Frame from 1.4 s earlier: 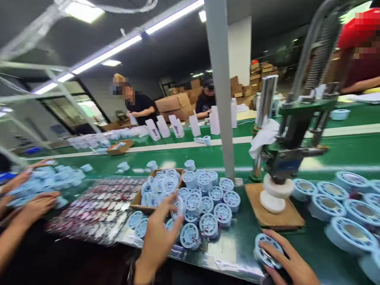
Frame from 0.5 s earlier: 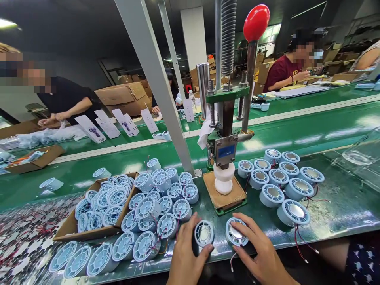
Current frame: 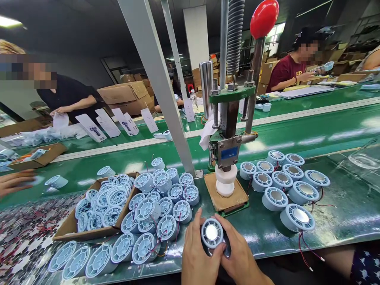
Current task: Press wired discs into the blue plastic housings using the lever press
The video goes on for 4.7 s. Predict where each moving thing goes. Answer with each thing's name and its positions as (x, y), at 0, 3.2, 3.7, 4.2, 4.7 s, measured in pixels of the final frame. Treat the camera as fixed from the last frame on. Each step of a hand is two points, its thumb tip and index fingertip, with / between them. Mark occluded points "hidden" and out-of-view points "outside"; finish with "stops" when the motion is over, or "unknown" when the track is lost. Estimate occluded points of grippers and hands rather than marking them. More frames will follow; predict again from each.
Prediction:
blue round housing with wired disc: (212, 233) (224, 190) (249, 212) hidden hidden
blue round spoked housing: hidden (151, 160) (203, 216) (202, 233) (202, 233)
left hand: (212, 243)/(199, 210) (162, 164)/(158, 159) (210, 222)/(202, 209) (150, 216)/(157, 201) (98, 222)/(102, 217)
right hand: (223, 242)/(217, 217) (222, 188)/(232, 172) (248, 214)/(257, 195) unknown

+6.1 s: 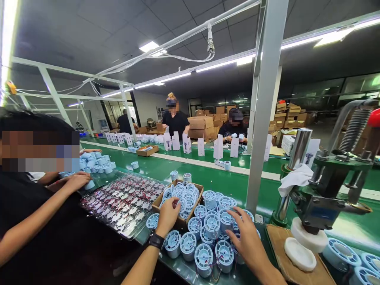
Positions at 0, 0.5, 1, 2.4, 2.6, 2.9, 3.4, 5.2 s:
blue round housing with wired disc: (187, 178) (187, 178) (197, 173) hidden outside outside (314, 280) (304, 278)
blue plastic grille cover: hidden hidden hidden (175, 192) (209, 234) outside hidden hidden
left hand: (179, 203)/(180, 201) (180, 192)/(181, 189) (205, 169)/(202, 167) (177, 199)/(177, 197) (212, 231)/(212, 224) outside/(269, 272) outside/(276, 250) outside/(275, 263)
right hand: (230, 227)/(226, 213) (253, 231)/(248, 226) (254, 222)/(247, 219) unknown

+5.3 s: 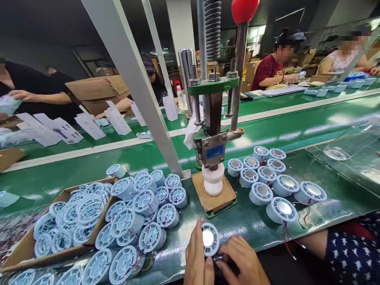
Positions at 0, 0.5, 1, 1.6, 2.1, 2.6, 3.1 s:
blue round housing with wired disc: (208, 239) (208, 237) (209, 237) (208, 237) (205, 186) (209, 186) (210, 192)
press lever with red knob: (245, 9) (245, 9) (245, 9) (245, 9) (234, 18) (263, 27) (300, 37)
left hand: (205, 255)/(200, 220) (203, 252)/(196, 220) (202, 250)/(195, 220) (208, 247)/(200, 222) (212, 190)/(205, 173) (219, 194)/(210, 174) (204, 200)/(194, 173)
right hand: (219, 258)/(219, 261) (218, 251)/(218, 257) (222, 265)/(220, 261) (223, 249)/(225, 263) outside unknown

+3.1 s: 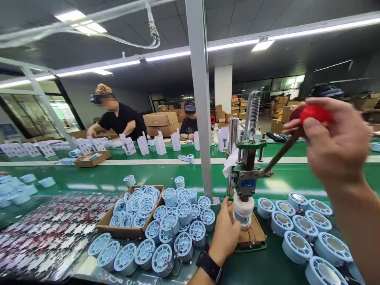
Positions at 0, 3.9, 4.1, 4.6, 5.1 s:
blue round housing with wired disc: (179, 182) hidden (229, 262) (244, 258) (247, 262)
blue plastic grille cover: hidden (142, 209) (140, 207) (227, 266) (224, 263)
press lever with red knob: (313, 119) (275, 105) stops
left hand: (236, 220)/(229, 194) (144, 208)/(138, 208) (144, 204)/(141, 206) (218, 254)/(221, 253) (223, 277)/(224, 249)

